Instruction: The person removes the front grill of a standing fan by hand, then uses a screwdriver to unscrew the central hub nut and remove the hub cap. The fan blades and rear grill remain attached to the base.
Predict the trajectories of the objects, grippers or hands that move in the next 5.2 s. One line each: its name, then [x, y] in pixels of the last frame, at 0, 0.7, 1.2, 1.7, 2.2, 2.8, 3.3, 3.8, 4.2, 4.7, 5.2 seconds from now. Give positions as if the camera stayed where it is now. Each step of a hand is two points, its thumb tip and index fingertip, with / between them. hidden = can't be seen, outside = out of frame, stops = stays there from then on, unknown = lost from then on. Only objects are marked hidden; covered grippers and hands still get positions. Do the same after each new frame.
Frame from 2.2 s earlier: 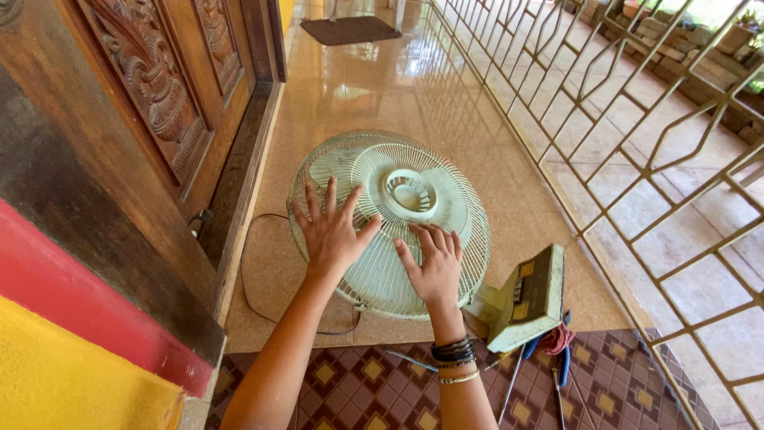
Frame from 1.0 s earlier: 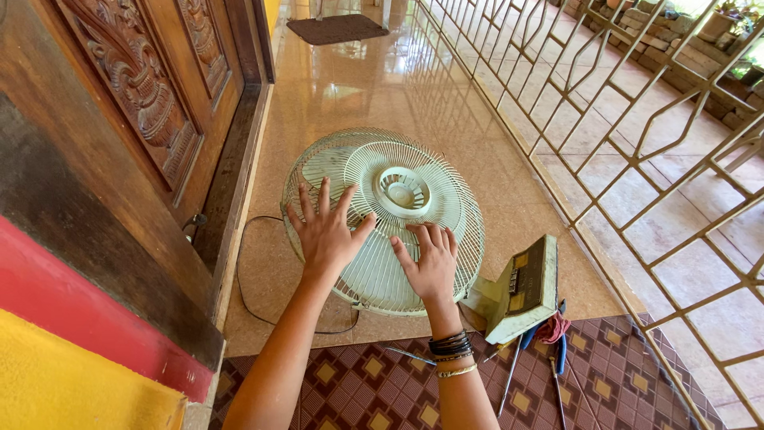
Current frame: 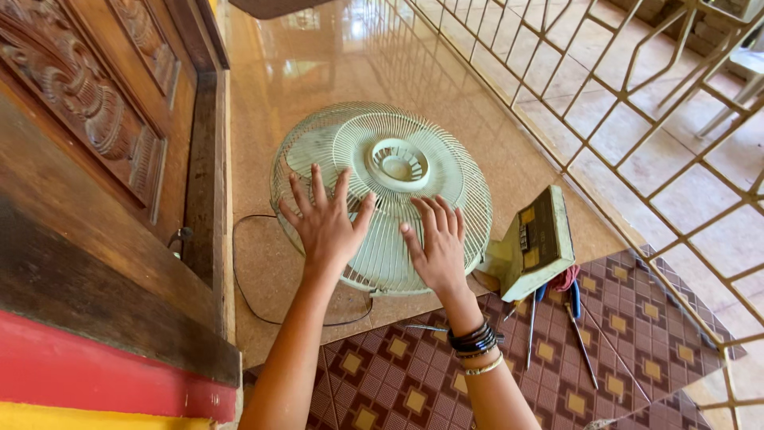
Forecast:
pale green electric fan with wire grill: [392, 197] [392, 197] [392, 197] [392, 197] [385, 186] [386, 188] [397, 194] [394, 182] [406, 188] stops
left hand: [369, 196]/[344, 169] [363, 197]/[344, 165] [364, 195]/[343, 164] [364, 195]/[346, 164] [367, 192]/[348, 163] [368, 194]/[348, 167] [315, 157]/[278, 145] [312, 181]/[272, 173] [370, 240]/[336, 234] [391, 256]/[367, 257] [393, 269]/[377, 276]
right hand: [401, 225]/[417, 197] [362, 290]/[381, 218] [373, 304]/[380, 227] [380, 299]/[381, 236] [483, 256]/[495, 235] [493, 249]/[496, 242] [441, 249]/[484, 234] [466, 221]/[492, 201] [503, 212]/[508, 201] [436, 215]/[436, 208] [372, 243]/[366, 231]

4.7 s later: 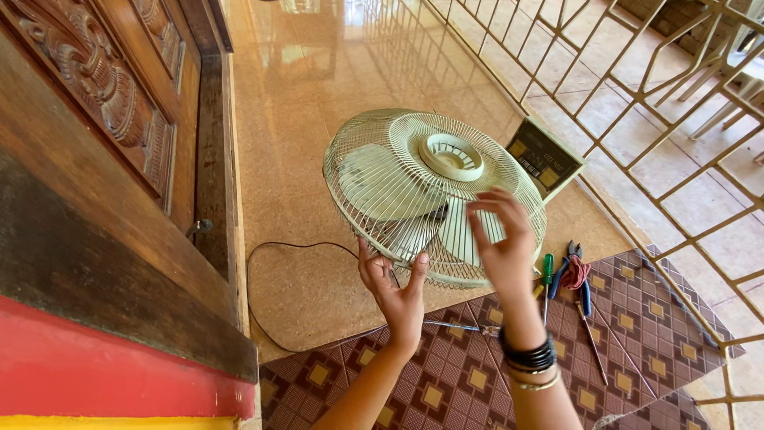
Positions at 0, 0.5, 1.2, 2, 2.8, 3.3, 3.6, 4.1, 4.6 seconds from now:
pale green electric fan with wire grill: [439, 192] [438, 191] [444, 192] [459, 199] [464, 203] [465, 208] [475, 207] [486, 225] [479, 211]
left hand: [423, 257]/[395, 257] [425, 270]/[409, 277] [334, 164]/[324, 154] [364, 221]/[352, 196] [375, 226]/[358, 205] [446, 295]/[423, 271] [376, 192]/[352, 187] [398, 204]/[374, 195] [420, 227]/[367, 213]
right hand: [470, 216]/[470, 209] [408, 244]/[403, 232] [401, 263]/[406, 231] [448, 287]/[446, 234] [462, 285]/[459, 241] [504, 303]/[487, 248] [500, 299]/[494, 249] [537, 326]/[528, 291] [579, 288]/[568, 253]

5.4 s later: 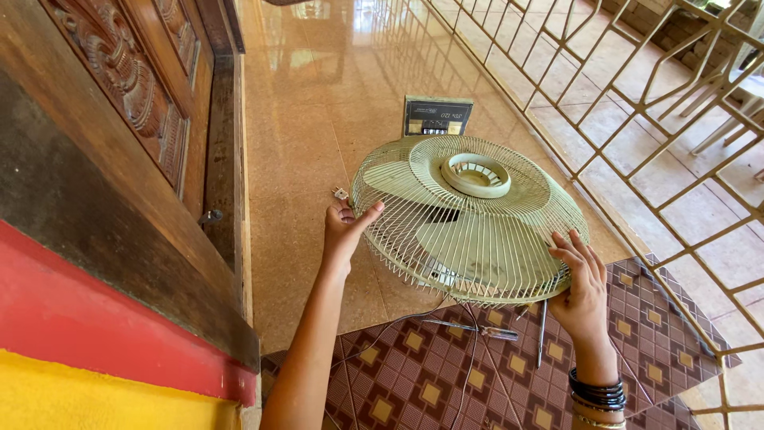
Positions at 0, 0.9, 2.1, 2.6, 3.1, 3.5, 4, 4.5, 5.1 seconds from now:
pale green electric fan with wire grill: [468, 213] [468, 210] [440, 205] [439, 199] [428, 198] [420, 199] [419, 200] [409, 201] [399, 210]
left hand: [378, 207]/[350, 208] [383, 215]/[333, 214] [344, 174]/[342, 167] [436, 246]/[353, 222] [380, 225]/[318, 183] [368, 198]/[327, 167] [466, 287]/[448, 228] [381, 273]/[369, 220] [478, 251]/[458, 228]
right hand: [557, 275]/[555, 251] [566, 281]/[563, 243] [519, 233]/[536, 230] [514, 183]/[524, 181] [496, 208]/[507, 197] [464, 245]/[498, 222] [497, 207]/[503, 199] [474, 255]/[489, 226] [449, 288]/[475, 254]

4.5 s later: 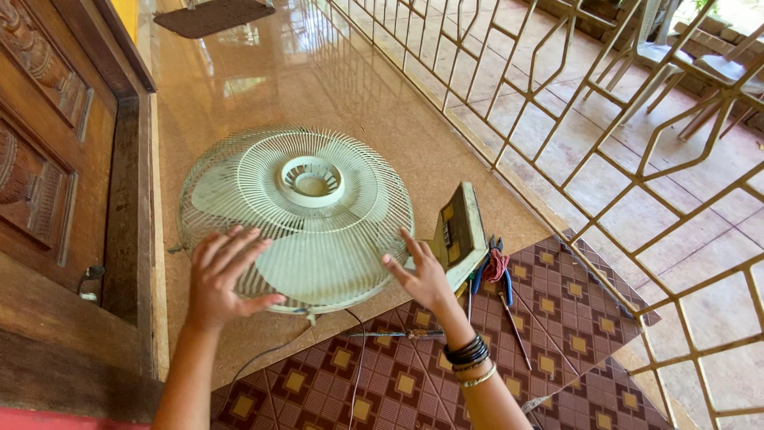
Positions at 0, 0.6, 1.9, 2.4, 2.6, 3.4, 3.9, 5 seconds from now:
pale green electric fan with wire grill: [308, 216] [303, 226] [302, 230] [301, 232] [303, 232] [310, 225] [312, 228] [320, 228]
left hand: [281, 293]/[265, 242] [379, 256]/[363, 235] [402, 278]/[381, 225] [400, 279]/[380, 227] [403, 281]/[383, 227] [218, 220]/[176, 235] [226, 221]/[182, 225] [238, 211]/[194, 218]
right hand: [383, 259]/[404, 226] [363, 296]/[390, 257] [418, 213]/[413, 194] [407, 222]/[406, 201] [412, 217]/[409, 201] [394, 214]/[403, 224] [393, 227]/[417, 219] [388, 225]/[408, 208]

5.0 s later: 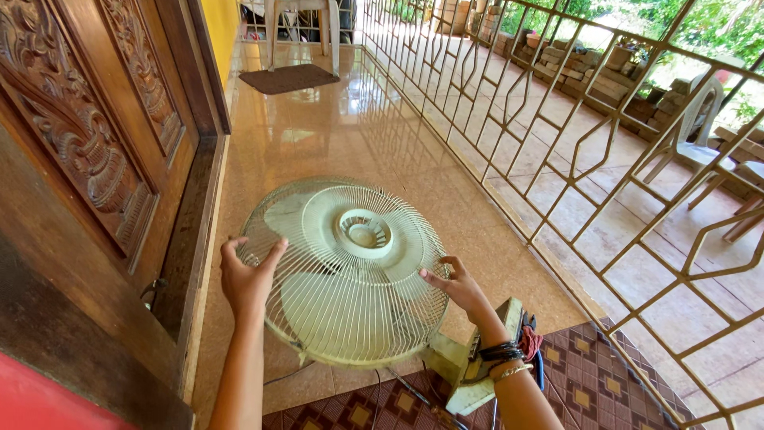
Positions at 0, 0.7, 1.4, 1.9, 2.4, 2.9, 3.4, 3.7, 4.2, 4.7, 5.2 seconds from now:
pale green electric fan with wire grill: [357, 268] [356, 265] [353, 270] [351, 267] [346, 273] [345, 274] [365, 274] [370, 273] [365, 274] [376, 289] [377, 290]
left hand: [288, 241]/[245, 242] [288, 232]/[250, 234] [284, 237]/[246, 248] [271, 241]/[240, 248] [262, 247]/[231, 257] [242, 269]/[221, 280] [250, 199]/[254, 208] [273, 191]/[279, 192] [261, 194]/[275, 194] [255, 218]/[270, 222] [265, 191]/[280, 204]
right hand: [422, 274]/[442, 260] [421, 274]/[440, 260] [423, 273]/[441, 263] [390, 324]/[428, 283] [411, 359]/[450, 320] [438, 341]/[446, 317] [455, 348]/[462, 325] [458, 351]/[468, 326] [464, 344]/[467, 322] [483, 331]/[486, 315] [483, 332]/[483, 319]

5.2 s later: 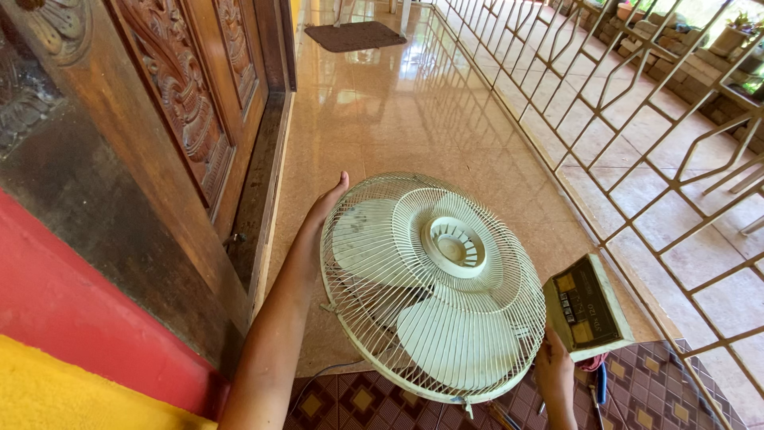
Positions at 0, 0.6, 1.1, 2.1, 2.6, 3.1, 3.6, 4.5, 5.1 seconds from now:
pale green electric fan with wire grill: [442, 284] [441, 282] [438, 290] [429, 292] [430, 293] [432, 301] [429, 307] [431, 304] [432, 318]
left hand: [345, 172]/[352, 185] [378, 167]/[370, 171] [440, 170]/[423, 176] [395, 184]/[358, 207] [389, 180]/[355, 196] [392, 194]/[349, 198] [379, 212]/[342, 215] [383, 217]/[346, 212] [407, 220]/[364, 215]
right hand: [545, 343]/[545, 328] [559, 344]/[547, 334] [548, 334]/[546, 328] [521, 325]/[536, 340] [531, 332]/[536, 338] [522, 371]/[542, 356] [518, 368]/[526, 354] [528, 304]/[533, 306] [547, 307]/[544, 311]

